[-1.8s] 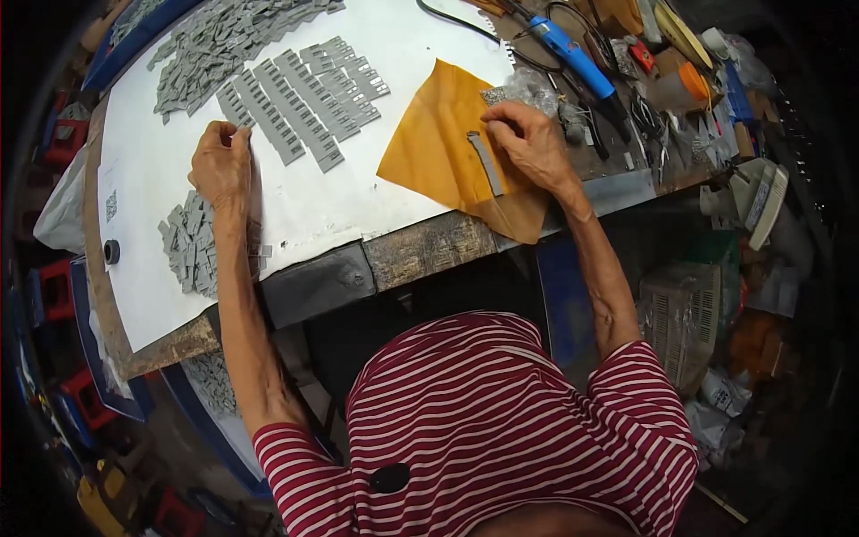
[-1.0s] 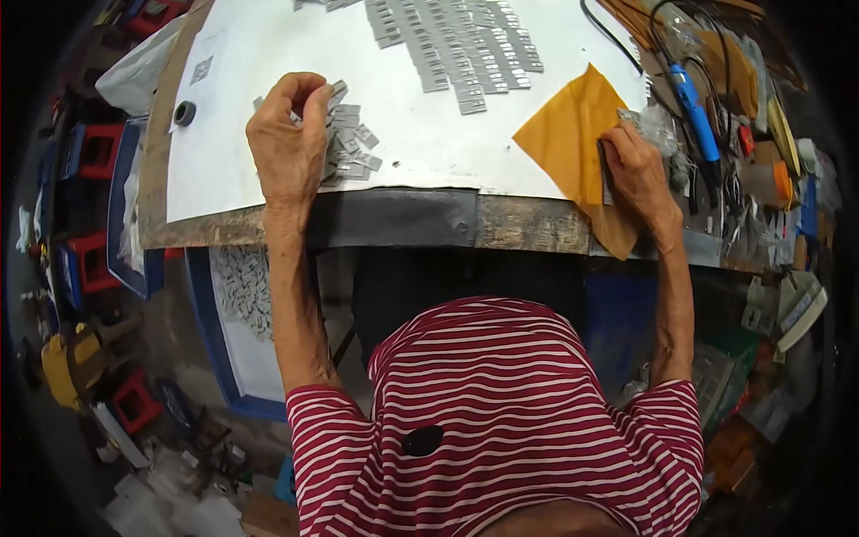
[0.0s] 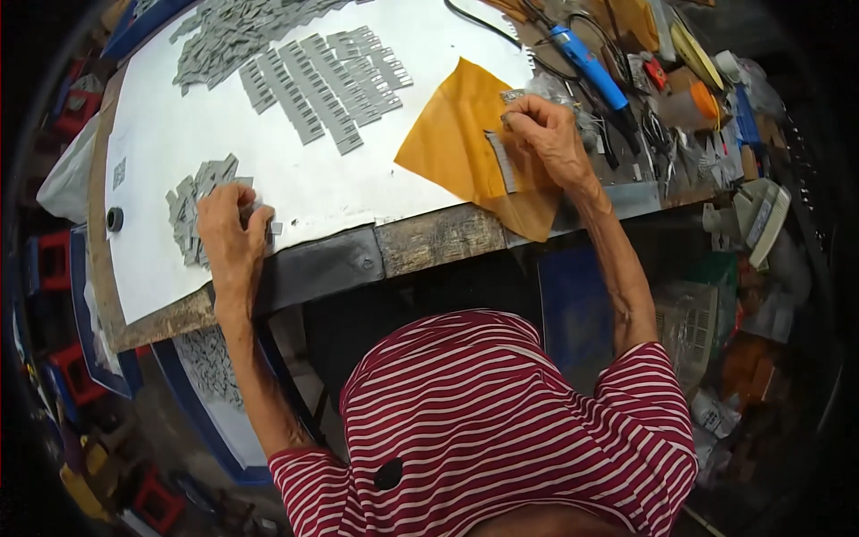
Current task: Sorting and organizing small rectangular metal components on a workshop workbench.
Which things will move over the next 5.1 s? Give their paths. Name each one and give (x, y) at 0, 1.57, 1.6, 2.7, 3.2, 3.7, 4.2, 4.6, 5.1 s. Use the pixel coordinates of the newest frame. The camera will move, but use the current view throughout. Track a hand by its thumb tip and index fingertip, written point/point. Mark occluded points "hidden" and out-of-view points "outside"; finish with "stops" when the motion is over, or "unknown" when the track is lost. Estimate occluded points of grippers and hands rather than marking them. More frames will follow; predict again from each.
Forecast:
small gray rectangular piece: hidden (377, 198) (377, 198) (352, 211) (384, 209) (384, 223) (381, 230) (383, 231) (370, 220)
tiny shiny metal clip: hidden (398, 197) (399, 197) (398, 206) (403, 204) (396, 215) (392, 223) (394, 225) (385, 213)
left hand: (260, 212)/(247, 203) (385, 202)/(388, 179) (385, 202)/(388, 177) (366, 215)/(366, 194) (379, 214)/(383, 195) (379, 218)/(383, 203) (375, 216)/(382, 198) (381, 217)/(389, 203) (380, 228)/(377, 204)
right hand: (510, 116)/(509, 122) (406, 197)/(402, 192) (405, 198)/(400, 193) (406, 209)/(401, 204) (410, 207)/(406, 199) (404, 215)/(400, 205) (400, 225)/(397, 215) (400, 227)/(397, 219) (394, 211)/(393, 207)

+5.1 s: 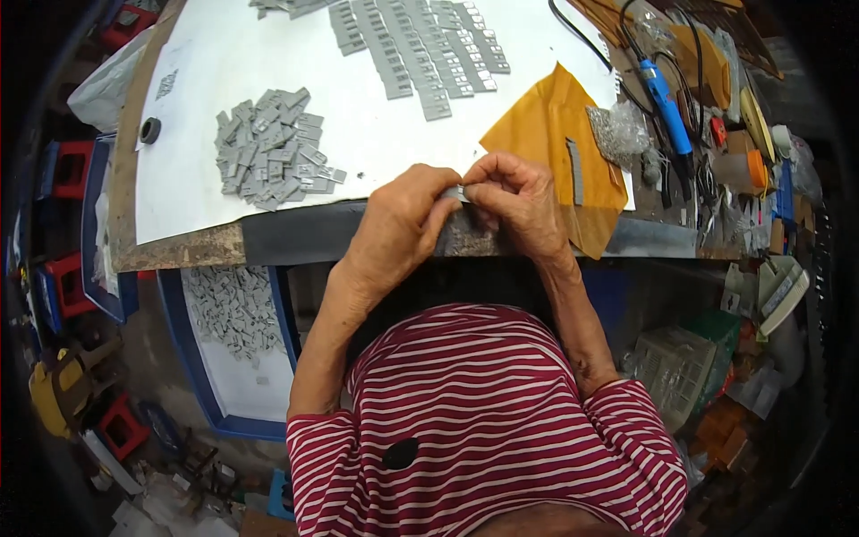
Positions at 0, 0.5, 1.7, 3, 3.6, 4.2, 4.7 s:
small gray rectangular piece: (454, 193) (392, 109) hidden (361, 56) stops
small gray rectangular piece: hidden hidden hidden (344, 156) (410, 175) (430, 184) (443, 186)
tiny shiny metal clip: (460, 191) (398, 108) hidden hidden hidden hidden hidden
left hand: (453, 204)/(457, 179) (392, 120)/(385, 109) (349, 60)/(343, 58) (336, 168)/(331, 160) (407, 184)/(404, 159) (432, 186)/(432, 168) (444, 184)/(445, 170)
right hand: (469, 191)/(469, 187) (483, 158)/(464, 152) (498, 213)/(487, 206) (594, 147)/(589, 140) (575, 142)/(577, 138) (577, 141)/(580, 137) (581, 140)/(586, 136)

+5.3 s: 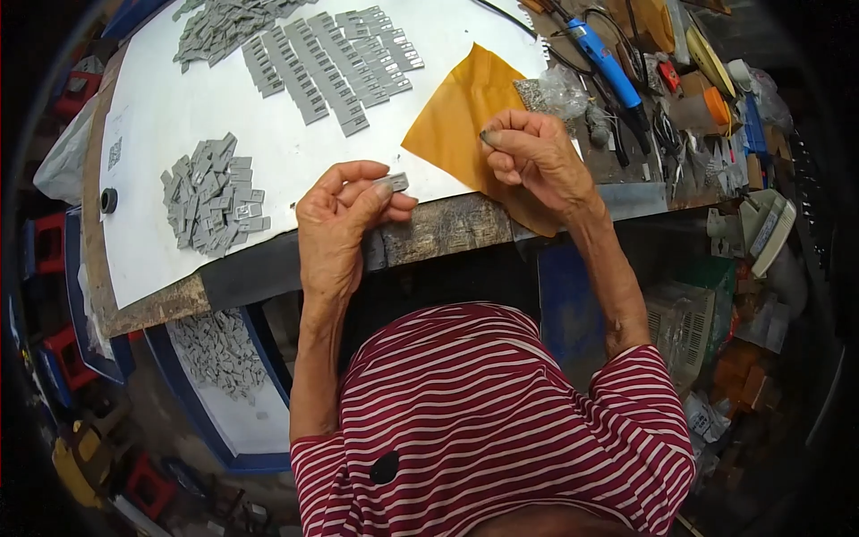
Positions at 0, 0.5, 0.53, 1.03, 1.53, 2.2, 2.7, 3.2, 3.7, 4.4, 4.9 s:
small gray rectangular piece: (393, 183) (393, 182) (392, 183) (399, 181) (402, 194) (407, 202) (403, 203) (401, 198) (392, 197) (384, 192) (283, 114)
tiny shiny metal clip: (483, 136) (416, 174) (416, 174) (411, 178) (414, 192) (415, 202) (412, 202) (410, 195) (401, 196) (390, 187) (289, 111)
left hand: (386, 184)/(385, 170) (378, 180)/(383, 169) (378, 180)/(383, 170) (389, 186)/(393, 170) (396, 200)/(398, 175) (407, 211)/(407, 184) (400, 209)/(401, 187) (398, 207)/(395, 184) (387, 206)/(384, 186) (377, 202)/(373, 183) (286, 122)/(277, 117)
right hand: (495, 133)/(489, 137) (427, 171)/(420, 172) (424, 172)/(419, 173) (419, 176)/(414, 172) (422, 190)/(420, 182) (423, 200)/(423, 190) (418, 202)/(418, 189) (418, 192)/(414, 185) (413, 184)/(402, 182) (405, 175)/(398, 174) (425, 472)/(393, 470)

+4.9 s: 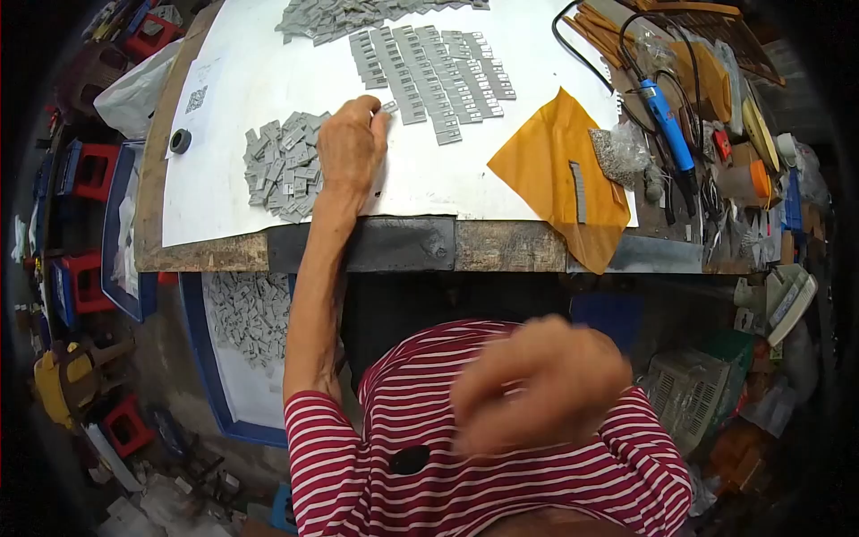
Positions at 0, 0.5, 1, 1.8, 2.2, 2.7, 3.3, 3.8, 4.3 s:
small gray rectangular piece: (388, 107) (382, 92) (385, 86) (384, 83) (385, 86) stops
left hand: (387, 116)/(379, 108) (382, 98)/(374, 92) (386, 95)/(385, 79) (380, 93)/(378, 73) (383, 97)/(366, 80) (340, 113)/(337, 96) (335, 144)/(342, 130) (329, 141)/(330, 131) (364, 154)/(359, 139)
right hand: (491, 437)/(466, 429) outside (562, 509)/(528, 513) outside (560, 513)/(522, 520) outside (586, 479)/(588, 490) (553, 296)/(549, 275) (589, 164)/(590, 159)

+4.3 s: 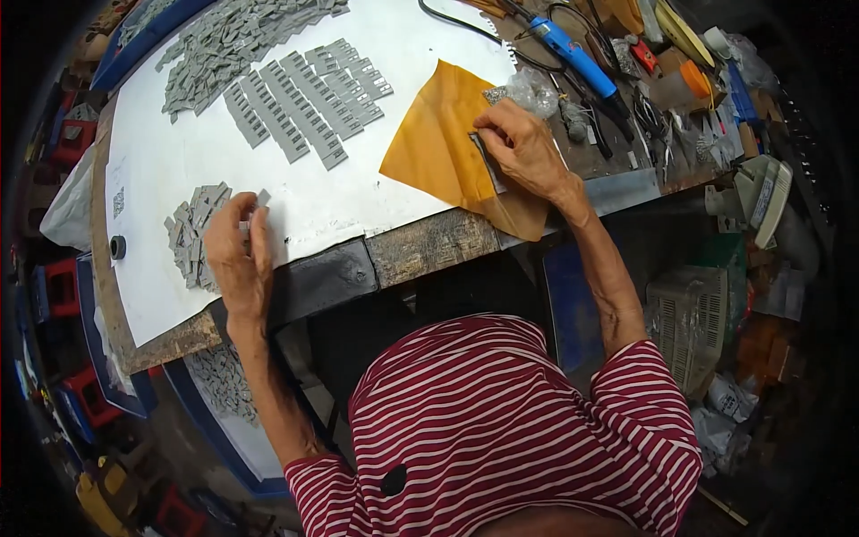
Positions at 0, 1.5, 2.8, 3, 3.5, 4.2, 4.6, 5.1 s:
small gray rectangular piece: (260, 200) (340, 233) (378, 228) (373, 229) (360, 224) (354, 222) (361, 222) (368, 221)
tiny shiny metal clip: hidden hidden (432, 187) (417, 204) (371, 226) (374, 222) (372, 219) (377, 226)
left hand: (257, 213)/(248, 200) (338, 246)/(329, 231) (375, 241)/(365, 227) (375, 240)/(365, 226) (362, 230)/(361, 210) (338, 220)/(345, 213) (348, 219)/(357, 212) (349, 227)/(352, 218)
right hand: (486, 129)/(485, 123) (485, 132)/(481, 126) (442, 179)/(435, 184) (424, 195)/(419, 204) (379, 214)/(377, 214) (384, 217)/(376, 213) stops

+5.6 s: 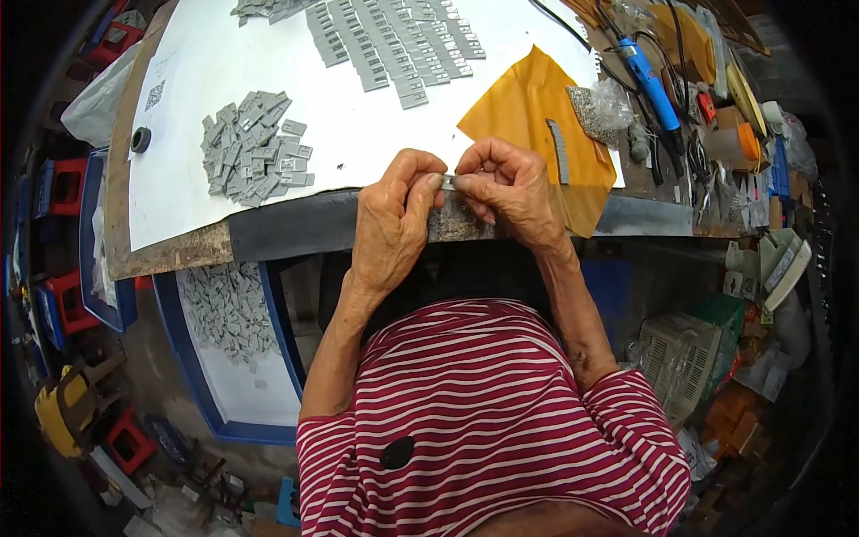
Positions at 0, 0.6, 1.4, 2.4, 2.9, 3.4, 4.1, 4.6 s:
small gray rectangular piece: (446, 183) (432, 166) (440, 159) (466, 188) (466, 181) (461, 180) (447, 177) (450, 173)
left hand: (435, 177)/(441, 173) (418, 156)/(428, 161) (442, 164)/(437, 160) (463, 188)/(460, 192) (466, 180)/(465, 184) (451, 171)/(453, 180) (437, 171)/(438, 175) (439, 168)/(440, 174)
right hand: (459, 182)/(460, 173) (444, 163)/(442, 162) (451, 164)/(449, 163) (474, 190)/(470, 186) (476, 184)/(473, 179) (474, 175)/(465, 175) (462, 171)/(450, 169) (462, 171)/(451, 165)

